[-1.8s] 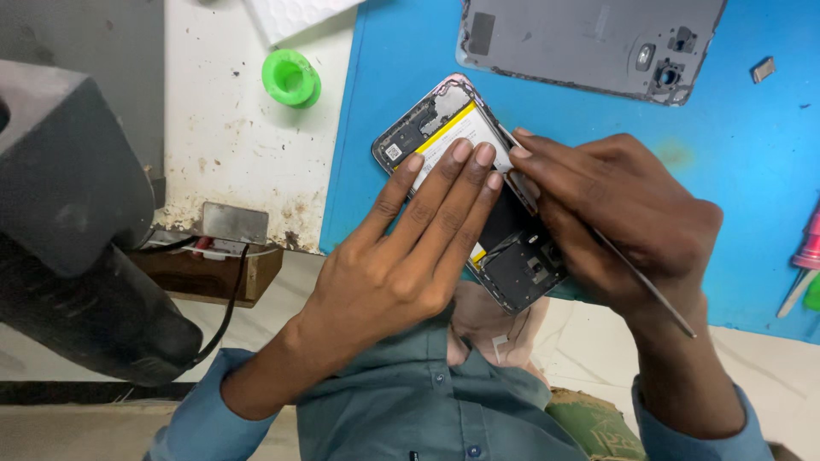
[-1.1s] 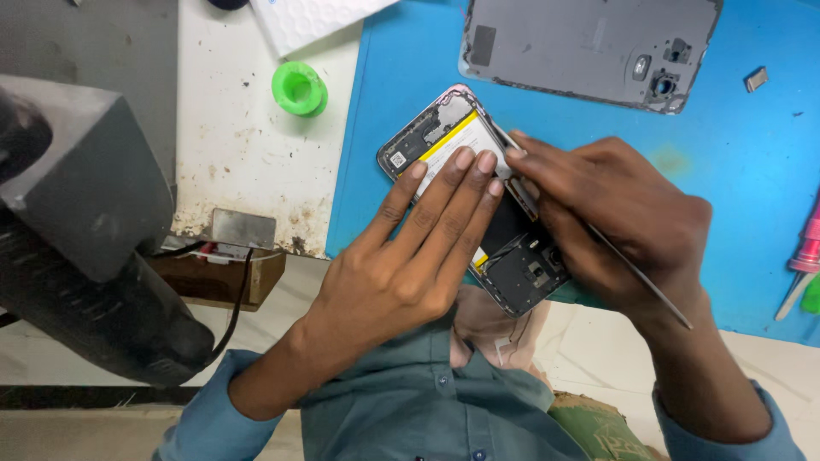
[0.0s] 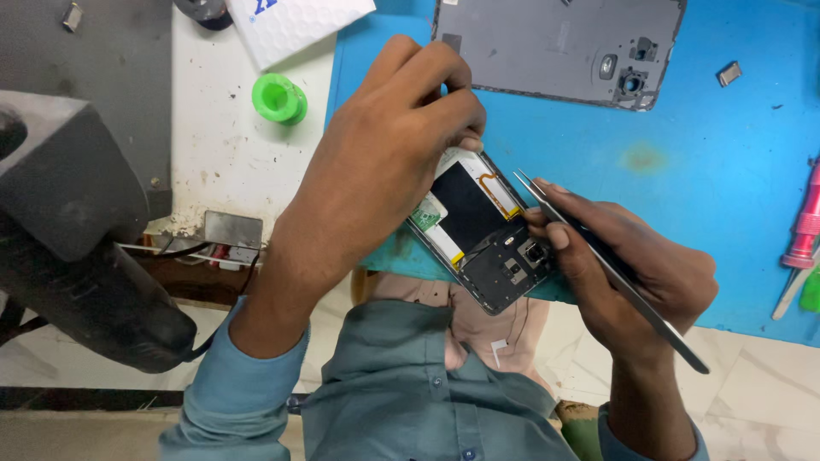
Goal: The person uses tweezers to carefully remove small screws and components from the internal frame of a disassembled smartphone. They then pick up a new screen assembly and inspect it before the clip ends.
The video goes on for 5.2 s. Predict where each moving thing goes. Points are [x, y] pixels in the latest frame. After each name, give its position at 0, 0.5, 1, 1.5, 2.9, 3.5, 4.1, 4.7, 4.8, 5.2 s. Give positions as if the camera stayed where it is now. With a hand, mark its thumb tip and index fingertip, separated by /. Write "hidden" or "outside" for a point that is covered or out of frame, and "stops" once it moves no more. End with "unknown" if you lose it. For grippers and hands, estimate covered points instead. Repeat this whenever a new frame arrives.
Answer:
smartphone with back cover off: [466, 205] [467, 210] [465, 207] [458, 208] [488, 229] [490, 215] [490, 224] [499, 219] [511, 220] [507, 223]
metal tweezers: [610, 270] [604, 269] [610, 270] [611, 279] [598, 308] [581, 226] [586, 223] [664, 240] [684, 257] [726, 276]
left hand: [465, 139]/[472, 121] [465, 134]/[469, 116] [438, 82]/[428, 86] [444, 118]/[455, 96] [376, 151]/[361, 164] [466, 271]/[447, 190] [457, 273]/[442, 203] [448, 218]/[429, 157] [451, 165]/[439, 137] [416, 148]/[426, 141]
right hand: [554, 218]/[563, 184] [549, 221]/[559, 190] [550, 217]/[564, 185] [556, 225]/[570, 192] [535, 324]/[571, 269] [535, 206]/[527, 170] [543, 213]/[525, 172] [655, 261]/[635, 228] [702, 282]/[693, 239] [692, 253]/[744, 254]

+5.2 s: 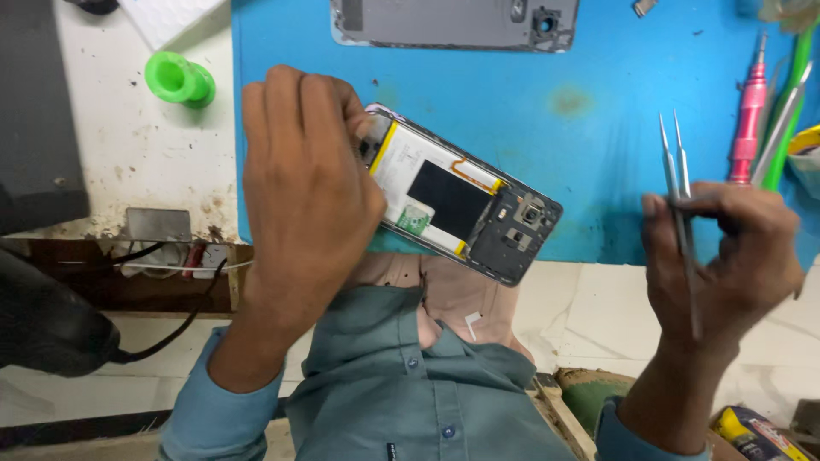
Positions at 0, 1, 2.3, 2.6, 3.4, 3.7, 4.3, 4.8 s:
smartphone with back cover off: [448, 195] [457, 219] [418, 98] [425, 96] [434, 116] [435, 108] [436, 101] [441, 99]
metal tweezers: [683, 218] [665, 143] stops
left hand: [340, 128]/[344, 118] [476, 276]/[493, 251] [412, 145]/[399, 74] [416, 144]/[403, 77] [418, 168]/[400, 100] [419, 164]/[405, 101] [419, 162]/[404, 100] [419, 164]/[404, 94]
right hand: [648, 199]/[700, 192] [654, 227]/[709, 173] [470, 191]/[521, 112] [474, 184]/[521, 106] [489, 176]/[528, 113] [485, 170]/[526, 107] [486, 170]/[526, 100] [485, 171]/[525, 100]

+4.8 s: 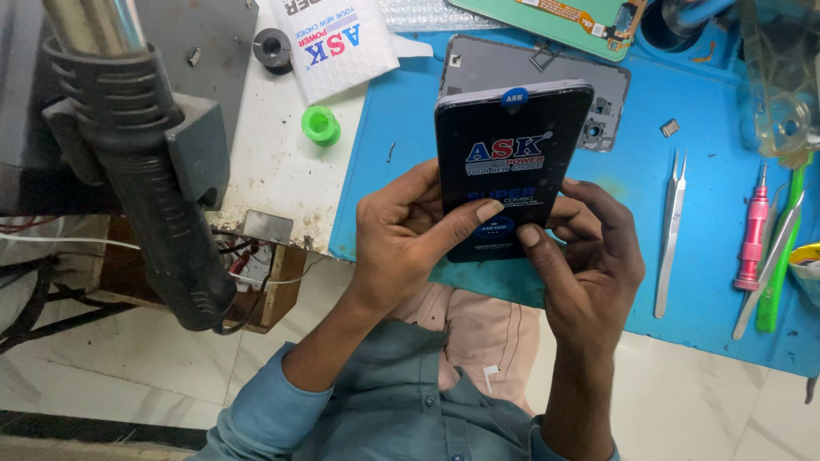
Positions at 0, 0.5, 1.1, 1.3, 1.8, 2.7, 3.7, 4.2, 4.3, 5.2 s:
smartphone with back cover off: [506, 169] [506, 169] [500, 166] [500, 167] [499, 165] [502, 160] [527, 183] [541, 205] [540, 205] [538, 288]
left hand: [484, 211]/[482, 161] [483, 210]/[481, 160] [484, 206]/[484, 163] [484, 207]/[484, 161] [485, 206]/[483, 163] [492, 183]/[494, 138] [509, 219]/[502, 162] [572, 193]/[575, 141] [566, 198]/[565, 151] [572, 284]/[590, 241]
right hand: [528, 229]/[568, 182] [531, 228]/[570, 180] [527, 227]/[567, 178] [526, 227]/[565, 178] [525, 227]/[563, 178] [524, 216]/[558, 158] [530, 236]/[544, 202] [531, 248]/[544, 222] [531, 247]/[544, 221] [570, 331]/[588, 309]

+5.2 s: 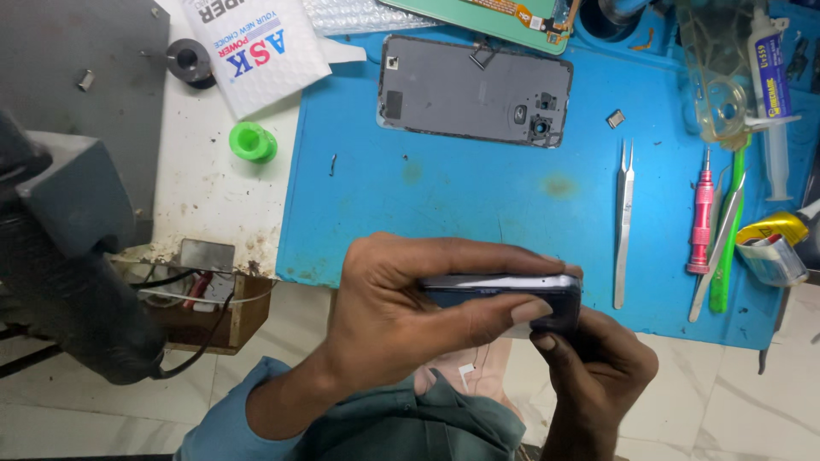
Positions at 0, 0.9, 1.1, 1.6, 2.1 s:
smartphone with back cover off: [502, 300] [418, 205] [417, 205] [476, 243] [523, 239]
left hand: [526, 313]/[541, 264] [291, 122]/[327, 92] [286, 124]/[327, 93] [415, 213]/[425, 178] [465, 252]/[472, 144]
right hand: [541, 332]/[558, 308] [493, 293]/[530, 234] [493, 289]/[529, 231] [569, 281]/[564, 256] [602, 267]/[572, 241]

